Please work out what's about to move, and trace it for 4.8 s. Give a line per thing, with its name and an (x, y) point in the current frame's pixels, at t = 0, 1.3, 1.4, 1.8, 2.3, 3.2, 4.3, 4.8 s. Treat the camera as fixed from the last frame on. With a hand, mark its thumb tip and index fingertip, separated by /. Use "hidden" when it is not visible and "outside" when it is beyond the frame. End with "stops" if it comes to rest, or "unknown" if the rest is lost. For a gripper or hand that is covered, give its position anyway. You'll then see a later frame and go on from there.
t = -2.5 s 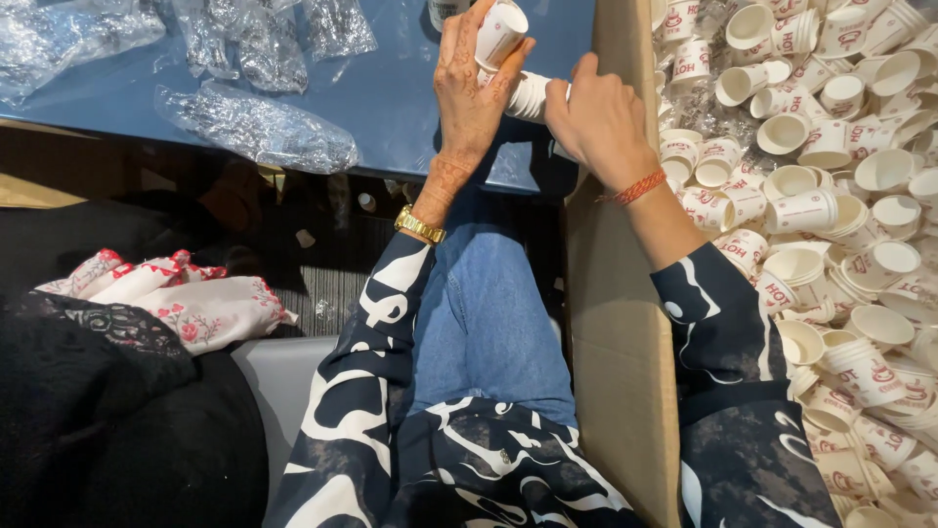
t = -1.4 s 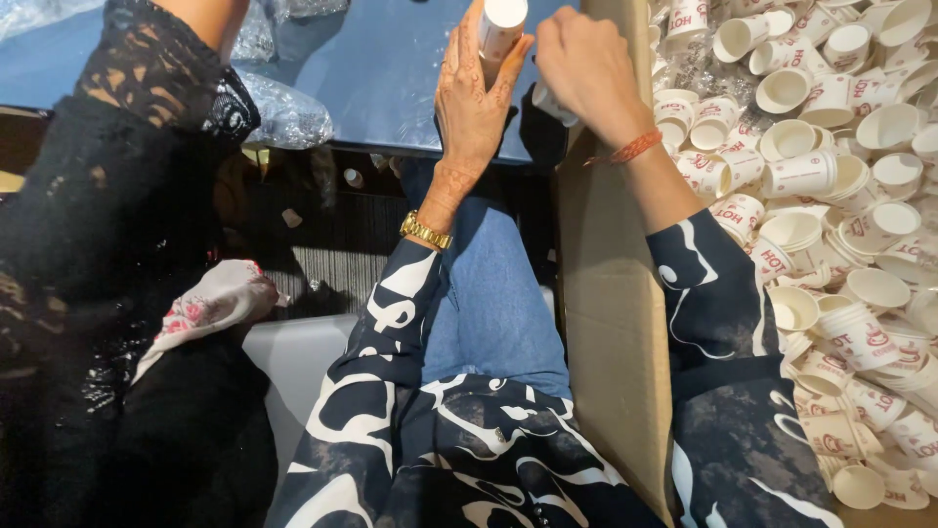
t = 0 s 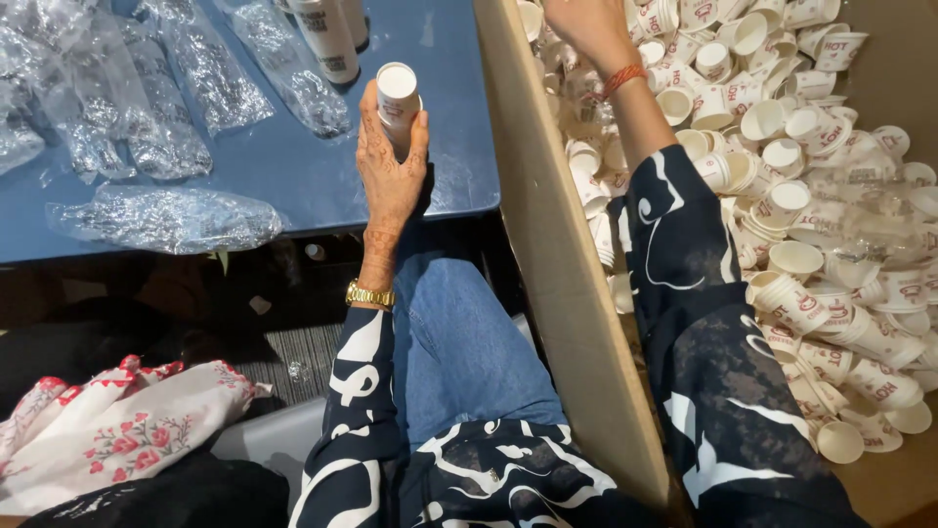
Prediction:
tall stack of white paper cups: (397, 106) (394, 99) (395, 98) (379, 98) (377, 106) (358, 46) (357, 103) (350, 83)
handful of white paper cups with red print: hidden (534, 13) (534, 10) outside outside outside outside (382, 4)
left hand: (423, 117)/(376, 77) (418, 110)/(372, 72) (418, 111)/(373, 73) (410, 109)/(363, 77) (418, 116)/(342, 80) (368, 28)/(352, 10) (386, 100)/(340, 67) (433, 75)/outside
right hand: outside/(563, 6) (520, 41)/(542, 18) (520, 38)/(547, 16) outside (423, 8)/outside (382, 36)/outside (373, 25)/outside (379, 44)/outside

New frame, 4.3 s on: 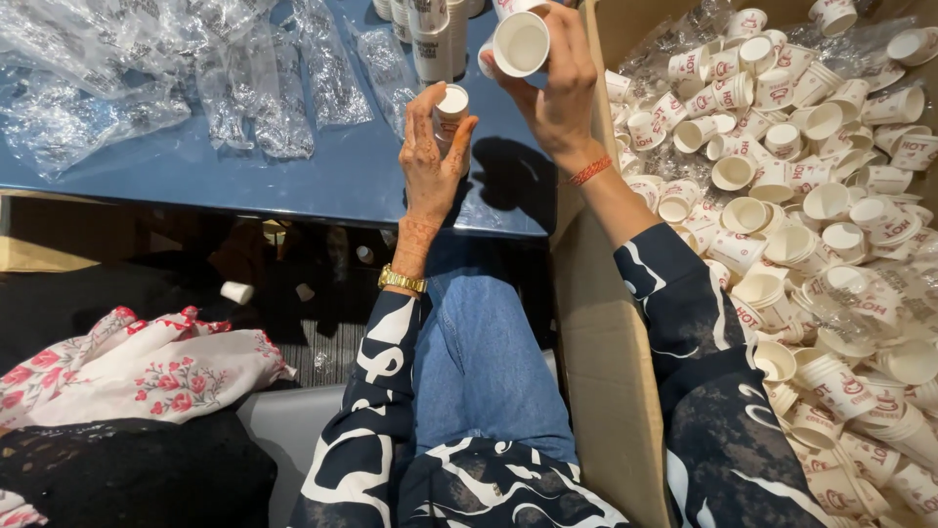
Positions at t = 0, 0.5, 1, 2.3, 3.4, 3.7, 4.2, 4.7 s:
tall stack of white paper cups: (450, 120) (451, 102) (452, 79) (450, 104) (456, 93) (450, 109) (451, 114) (451, 118)
handful of white paper cups with red print: (516, 38) (495, 40) (521, 20) (500, 42) (513, 28) (500, 27) (453, 93) hidden
left hand: (475, 121)/(444, 88) (525, 105)/(471, 31) (471, 85)/(420, 52) (469, 111)/(432, 66) (476, 79)/(452, 37) (480, 110)/(443, 68) (466, 158)/(434, 104) (403, 137)/(387, 112)
right hand: (483, 57)/(525, 15) (482, 73)/(517, 29) (492, 48)/(531, 17) (475, 59)/(509, 7) (491, 48)/(538, 2) (488, 47)/(527, 6) (442, 136)/(457, 68) (437, 147)/(454, 41)

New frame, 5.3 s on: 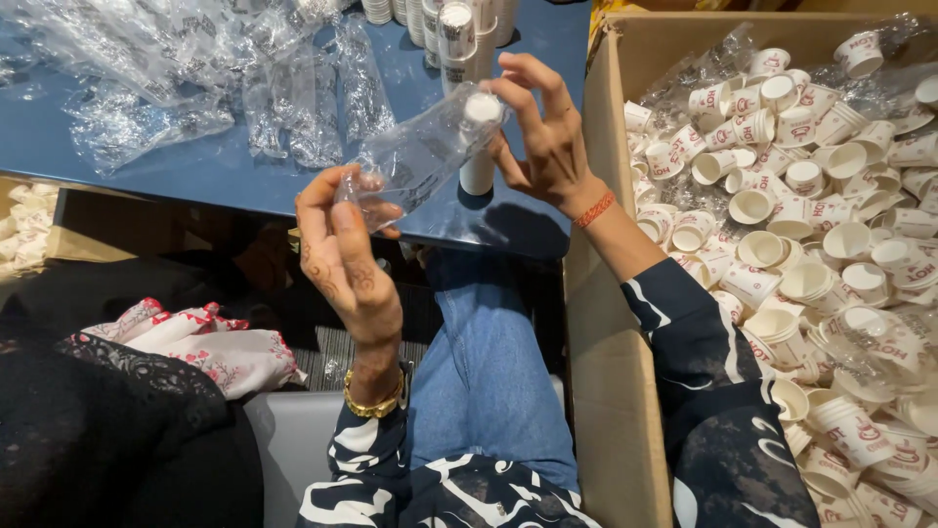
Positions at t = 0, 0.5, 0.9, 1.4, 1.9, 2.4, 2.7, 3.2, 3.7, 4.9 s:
tall stack of white paper cups: (479, 144) (479, 144) (479, 144) (479, 144) (479, 144) (479, 144) (479, 144) (479, 144) (466, 161) (459, 157)
clear plastic sleeve: (418, 154) (426, 79) (410, 158) (489, 145) (460, 178) (472, 194) (447, 112) (461, 67) (462, 106) (462, 157)
left hand: (340, 207)/(344, 172) (373, 146)/(361, 118) (452, 173)/(450, 143) (478, 154)/(477, 137) (456, 161)/(463, 134) (442, 126)/(456, 121) (438, 116)/(440, 97) (438, 124)/(450, 124) (441, 156)/(455, 155) (429, 144)/(405, 123)
right hand: (486, 126)/(492, 82) (532, 129)/(511, 134) (513, 137)/(498, 141) (481, 146)/(497, 112) (493, 127)/(496, 108) (499, 113)/(495, 96) (502, 94)/(516, 72) (492, 132)/(478, 135) (486, 170)/(476, 165) (468, 198)/(464, 157)

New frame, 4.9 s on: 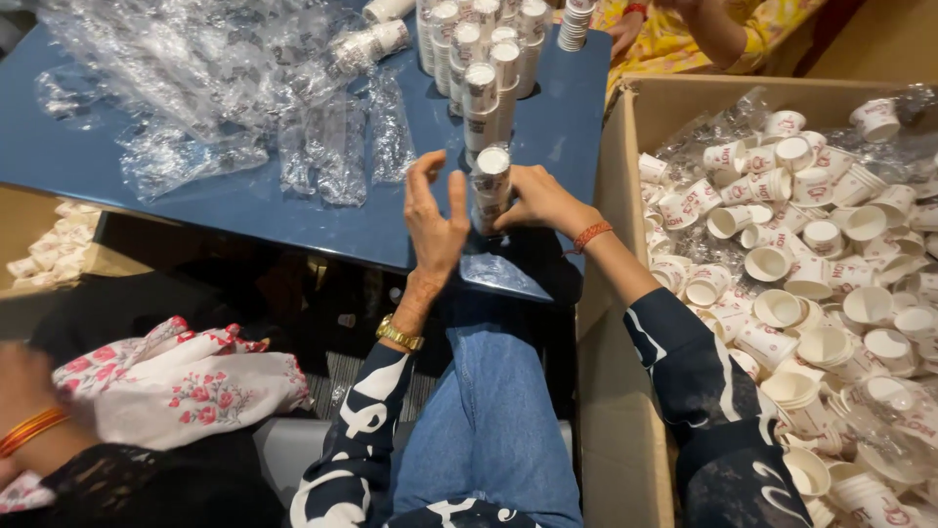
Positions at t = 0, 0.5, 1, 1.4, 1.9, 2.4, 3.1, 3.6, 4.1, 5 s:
tall stack of white paper cups: (491, 188) (480, 175) (460, 172) (458, 170) (450, 173) (450, 169) (449, 166) (449, 170) (456, 174) (459, 173)
clear plastic sleeve: (491, 188) (487, 172) (460, 172) (460, 170) (455, 173) (453, 169) (452, 168) (450, 171) (456, 176) (460, 175)
left hand: (461, 175)/(440, 155) (506, 199)/(471, 163) (440, 180)/(464, 170) (476, 203)/(464, 171) (463, 206)/(443, 192) (454, 204)/(434, 196) (461, 209)/(435, 165) (454, 211)/(429, 171) (459, 201)/(449, 176) (465, 215)/(460, 189)
right hand: (494, 227)/(493, 188) (496, 228)/(492, 197) (486, 205)/(477, 161) (481, 197)/(491, 184) (487, 212)/(492, 201) (466, 217)/(491, 201) (476, 205)/(474, 183) (467, 214)/(478, 195) (489, 190)/(501, 186) (484, 214)/(478, 176)

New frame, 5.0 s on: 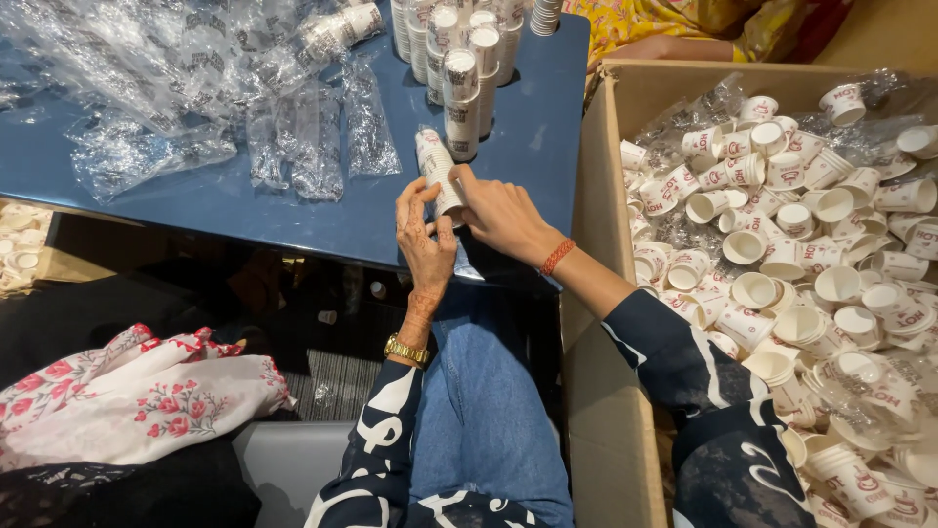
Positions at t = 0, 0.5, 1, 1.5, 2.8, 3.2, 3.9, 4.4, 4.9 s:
tall stack of white paper cups: (438, 172) (440, 172) (428, 175) (438, 172) (396, 163) (421, 94) (439, 91) stops
clear plastic sleeve: (438, 172) (440, 172) (428, 175) (438, 172) (396, 163) (421, 94) (439, 91) stops
left hand: (444, 213)/(438, 187) (436, 214)/(433, 192) (435, 219)/(427, 195) (450, 221)/(440, 192) (438, 198)/(398, 169) (438, 142)/(404, 102) (437, 147)/(413, 114) (415, 147)/(416, 132) (426, 144)/(415, 129)
right hand: (463, 211)/(456, 173) (449, 219)/(444, 178) (453, 224)/(437, 175) (462, 214)/(450, 168) (458, 223)/(447, 155) (470, 238)/(460, 181) (475, 159)/(504, 154) (521, 160)/(520, 155) (533, 152)/(538, 149)

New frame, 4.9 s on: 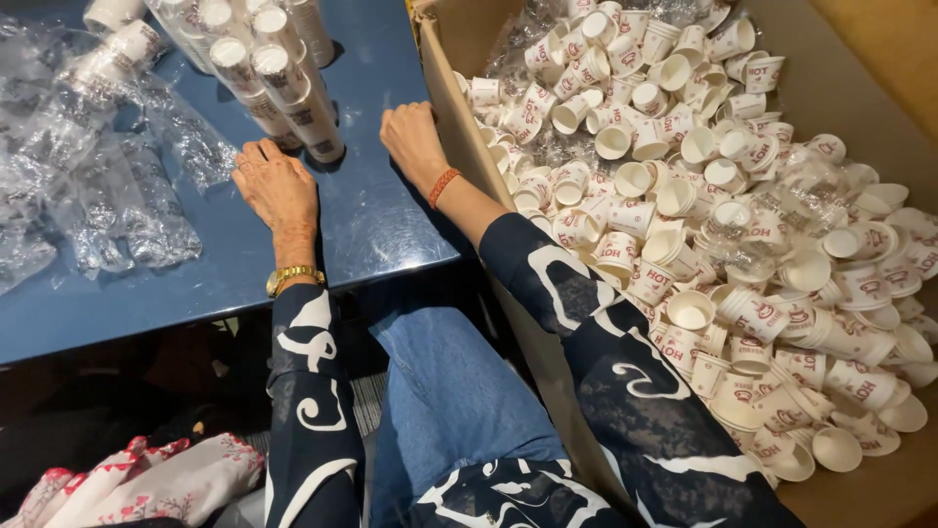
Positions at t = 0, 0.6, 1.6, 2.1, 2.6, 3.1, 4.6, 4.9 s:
left hand: (289, 157)/(269, 146) (294, 155)/(279, 146) (300, 158)/(284, 150) (305, 160)/(287, 154) (315, 181)/(305, 171) (325, 218)/(319, 203) (680, 326)/(672, 315) (668, 310)/(654, 293)
right hand: (400, 126)/(403, 122) (401, 138)/(401, 127) (402, 144)/(403, 131) (450, 32)/outside (931, 239)/outside (831, 252)/(881, 194) (728, 347)/(726, 292) (727, 348)/(727, 287)

